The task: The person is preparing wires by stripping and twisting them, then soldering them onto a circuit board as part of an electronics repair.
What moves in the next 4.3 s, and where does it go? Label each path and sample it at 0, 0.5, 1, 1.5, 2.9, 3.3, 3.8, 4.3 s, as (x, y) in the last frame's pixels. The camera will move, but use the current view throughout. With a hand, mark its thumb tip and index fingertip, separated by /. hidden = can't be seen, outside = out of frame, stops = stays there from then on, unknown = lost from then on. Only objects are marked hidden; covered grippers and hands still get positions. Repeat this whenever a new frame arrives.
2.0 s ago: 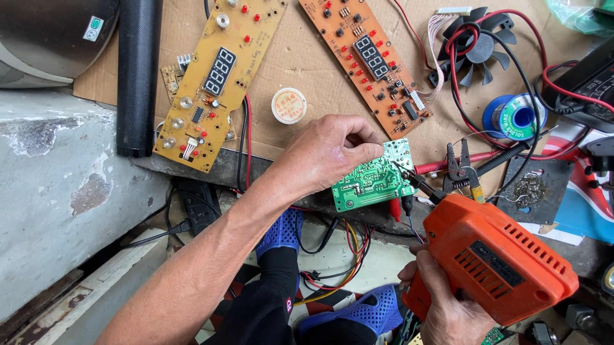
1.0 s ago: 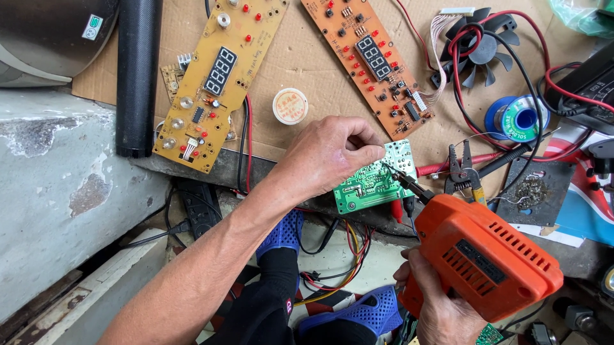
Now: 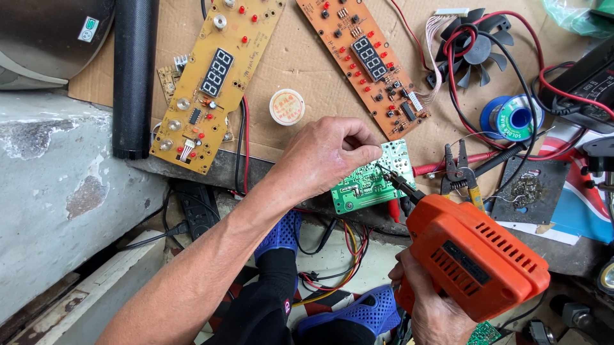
orange soldering gun: (467, 255) (469, 255) (470, 256) (469, 256) (469, 255) (470, 258) (526, 275) (541, 278)
right hand: (411, 255)/(432, 236) (410, 256)/(437, 235) (410, 256)/(439, 234) (411, 255)/(436, 234) (411, 256)/(437, 235) (412, 256)/(437, 237) (455, 261)/(481, 244) (470, 262)/(510, 243)

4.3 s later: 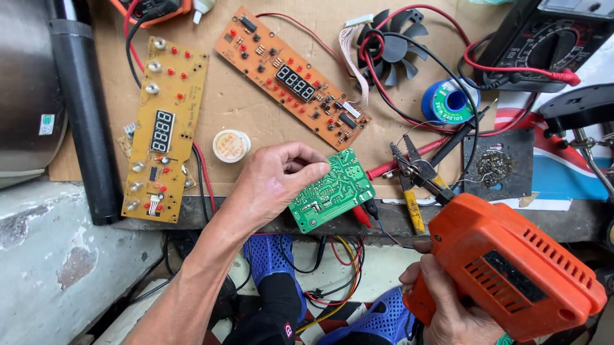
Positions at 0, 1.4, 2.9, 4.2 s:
orange soldering gun: (504, 265) (487, 256) (497, 260) (502, 258)
left hand: (323, 172)/(323, 170) (318, 175)/(320, 169) (317, 181)/(314, 165) (311, 169)/(322, 157)
right hand: (433, 261)/(470, 233) (429, 262)/(446, 233) (434, 264)/(450, 238) (437, 264)/(456, 229)

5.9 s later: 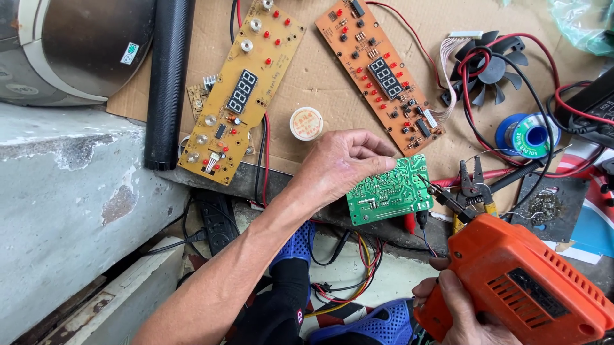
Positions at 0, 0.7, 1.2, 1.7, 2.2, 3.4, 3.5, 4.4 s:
left hand: (389, 170)/(391, 159) (388, 168)/(391, 159) (388, 167)/(392, 158) (384, 175)/(390, 155) (382, 167)/(389, 158) (379, 156)/(384, 156) stops
right hand: (450, 273)/(455, 258) (446, 269)/(467, 249) (445, 268)/(451, 253) (448, 269)/(468, 248) (450, 272)/(471, 250) stops

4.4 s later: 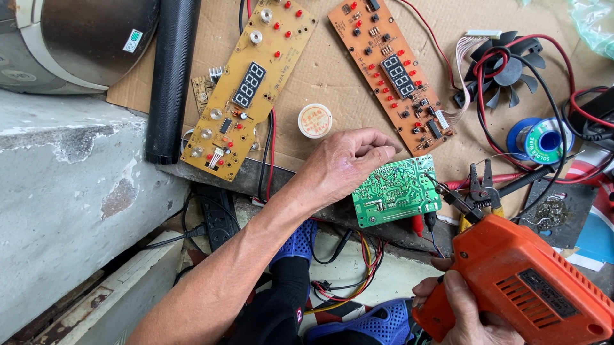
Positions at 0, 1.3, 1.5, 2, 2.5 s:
orange soldering gun: (524, 280) (524, 281) (523, 279) (521, 278) outside
green circuit board: (396, 191) (396, 191) (395, 191) (394, 190) (368, 197)
left hand: (387, 155)/(391, 154) (386, 155)/(390, 156) (387, 154)/(390, 156) (385, 154)/(390, 154) (363, 159)/(367, 153)
right hand: (456, 276)/(477, 254) (456, 275)/(477, 253) (455, 274)/(476, 254) (456, 274)/(479, 251) (530, 328)/(543, 302)

